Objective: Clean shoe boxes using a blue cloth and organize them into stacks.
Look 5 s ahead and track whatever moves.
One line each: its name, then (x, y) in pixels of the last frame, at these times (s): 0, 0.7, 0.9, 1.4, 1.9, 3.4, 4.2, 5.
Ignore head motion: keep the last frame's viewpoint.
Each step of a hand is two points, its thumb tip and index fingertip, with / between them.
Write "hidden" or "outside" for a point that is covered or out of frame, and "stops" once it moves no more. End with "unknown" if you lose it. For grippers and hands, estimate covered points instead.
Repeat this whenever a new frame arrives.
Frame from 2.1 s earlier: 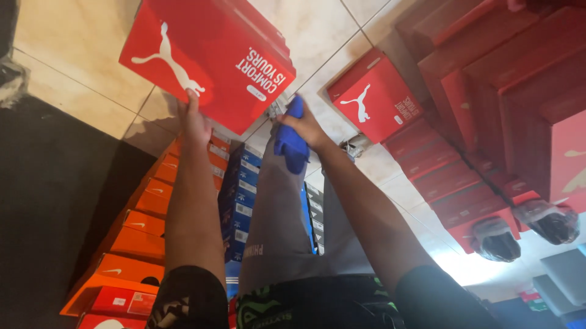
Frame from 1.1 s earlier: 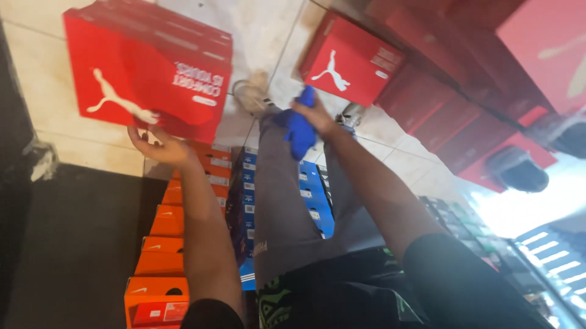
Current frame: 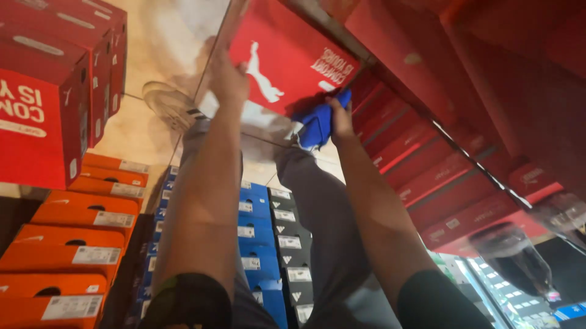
blue cloth: (317, 123) (335, 198) (362, 244) outside outside outside hidden outside
red Puma shoe box with white logo: (288, 59) (304, 137) (360, 225) outside outside outside outside outside
left hand: (238, 67)/(221, 41) (223, 124)/(188, 73) (240, 196)/(205, 115) outside outside unknown
right hand: (329, 98)/(338, 95) (330, 176)/(341, 149) (371, 225)/(383, 191) outside outside outside unknown

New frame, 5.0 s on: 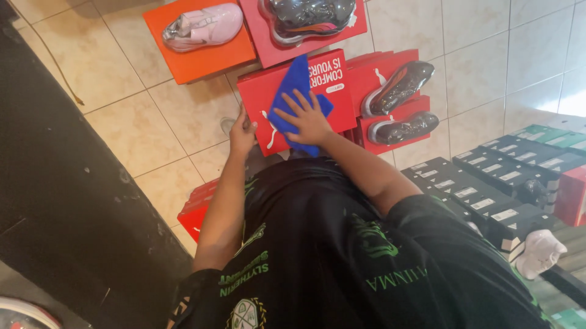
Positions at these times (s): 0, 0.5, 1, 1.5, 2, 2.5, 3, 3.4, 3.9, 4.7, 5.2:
blue cloth: (298, 105) (313, 92) (333, 79) (331, 81) (327, 83) (337, 123) (305, 143) (325, 133) (331, 155) (306, 160) (333, 150)
red Puma shoe box with white logo: (298, 102) (297, 103) (297, 102) (299, 103) (316, 102) (316, 102) (299, 113) (293, 117) (308, 128) (334, 125) (336, 123)
left hand: (256, 122)/(244, 101) (255, 121)/(244, 102) (254, 120)/(243, 107) (259, 122)/(253, 109) (259, 123)/(256, 115) (256, 123)/(256, 118) (258, 119)/(235, 105) (251, 124)/(232, 112) (315, 91)/(300, 89) (355, 97)/(341, 89) (358, 99)/(340, 88)
right hand: (285, 135)/(274, 110) (294, 119)/(286, 91) (312, 92)/(312, 58) (308, 100)/(307, 69) (310, 105)/(303, 76) (314, 143)/(318, 116) (284, 159)/(289, 134) (301, 153)/(303, 127) (342, 155)/(337, 148) (319, 157)/(316, 151) (344, 148)/(338, 143)

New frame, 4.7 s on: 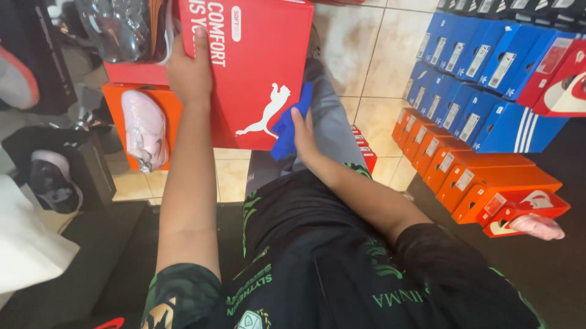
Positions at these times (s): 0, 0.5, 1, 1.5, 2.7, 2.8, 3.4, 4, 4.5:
blue cloth: (290, 126) (296, 88) (312, 42) (311, 62) (299, 46) (282, 45) (226, 51) (232, 117) (224, 82)
red Puma shoe box with white logo: (252, 71) (246, 68) (252, 71) (255, 79) (261, 77) (269, 83) (277, 89) stops
left hand: (199, 29)/(195, 33) (199, 28)/(193, 36) (206, 31)/(197, 34) (210, 37)/(207, 39) (199, 44)/(191, 25) (190, 53)/(170, 30) (269, 48)/(241, 21) (228, 98)/(231, 86) (213, 62)/(225, 50)
right hand: (295, 109)/(299, 98) (301, 70)/(297, 68) (319, 17)/(313, 23) (317, 41)/(311, 52) (256, 63)/(277, 19) (240, 68)/(253, 11) (293, 59)/(303, 19) (282, 73)/(302, 24) (281, 65)/(298, 22)

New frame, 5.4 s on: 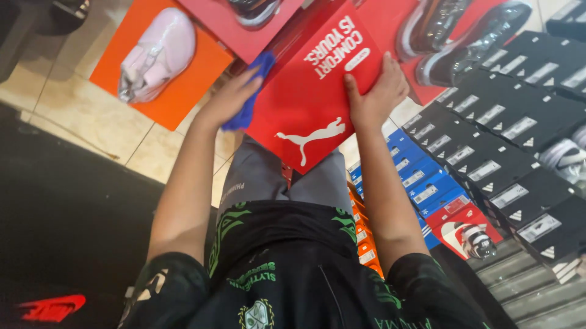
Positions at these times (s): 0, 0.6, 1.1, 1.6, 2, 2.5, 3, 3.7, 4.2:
blue cloth: (250, 91) (273, 161) (229, 116) (231, 154) (264, 111) (346, 43) (356, 52) (387, 114) (453, 132)
red Puma shoe box with white logo: (316, 90) (306, 86) (285, 98) (266, 104) (285, 96) (284, 92) (285, 88) (285, 112) (290, 164)
left hand: (260, 78)/(260, 64) (259, 156)/(259, 140) (227, 118)/(211, 106) (261, 171)/(227, 141) (220, 110)/(194, 97) (213, 116)/(189, 99) (213, 112)/(190, 96) (225, 110)/(177, 112) (182, 203)/(205, 196)
right hand: (349, 74)/(387, 54) (342, 80)/(391, 60) (323, 85)/(367, 73) (340, 89)/(372, 54) (272, 145)/(259, 124) (335, 36)/(328, 13) (344, 61)/(342, 35) (367, 111)/(377, 91) (494, 138)/(446, 122)

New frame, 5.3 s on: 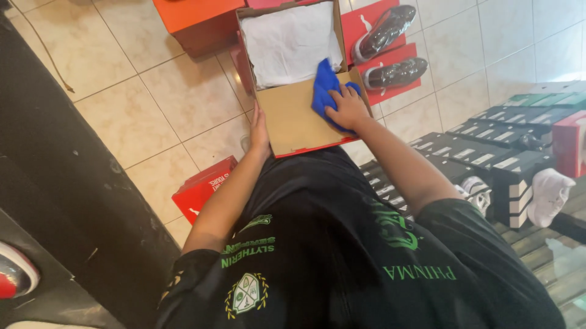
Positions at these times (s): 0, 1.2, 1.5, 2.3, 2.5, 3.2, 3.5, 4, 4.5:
blue cloth: (331, 96) (327, 100) (276, 122) (283, 126) (323, 103) (326, 94) (273, 124) (417, 61) (376, 96)
red Puma shoe box with white logo: (298, 80) (301, 82) (304, 85) (303, 81) (301, 81) (302, 83) (303, 83) (308, 63) (320, 66)
left hand: (263, 112)/(258, 102) (259, 118)/(254, 108) (256, 117)/(252, 108) (257, 115)/(252, 105) (258, 113)/(253, 103) (258, 113)/(254, 104) (255, 112)/(250, 106) (246, 92)/(255, 95) (276, 100)/(266, 102)
right hand: (323, 109)/(328, 92) (322, 120)/(322, 99) (272, 147)/(265, 124) (293, 151)/(284, 130) (318, 125)/(320, 102) (319, 114)/(322, 93) (275, 147)/(268, 129) (367, 87)/(361, 62) (368, 78)/(369, 74)

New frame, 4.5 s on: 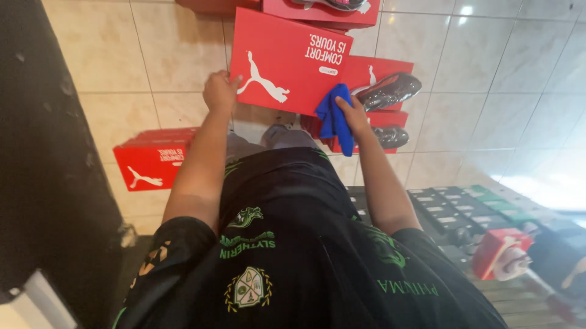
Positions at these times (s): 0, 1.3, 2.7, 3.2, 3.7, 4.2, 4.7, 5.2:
blue cloth: (336, 117) (259, 201) (205, 210) (209, 209) (259, 172) (316, 92) (313, 78) (324, 125)
red Puma shoe box with white logo: (288, 64) (186, 176) (149, 176) (149, 185) (123, 191) (123, 191) hidden hidden
left hand: (241, 78)/(230, 75) (173, 196)/(164, 184) (129, 190)/(125, 186) (135, 197)/(120, 193) (196, 186)/(192, 175) (225, 72)/(229, 61) outside (323, 42)/(328, 43)
right hand: (334, 97)/(338, 94) (245, 191)/(252, 184) (191, 202)/(198, 190) (190, 199)/(207, 192) (271, 155)/(264, 159) (336, 68)/(328, 73) (334, 65)/(326, 69) (346, 135)/(338, 130)

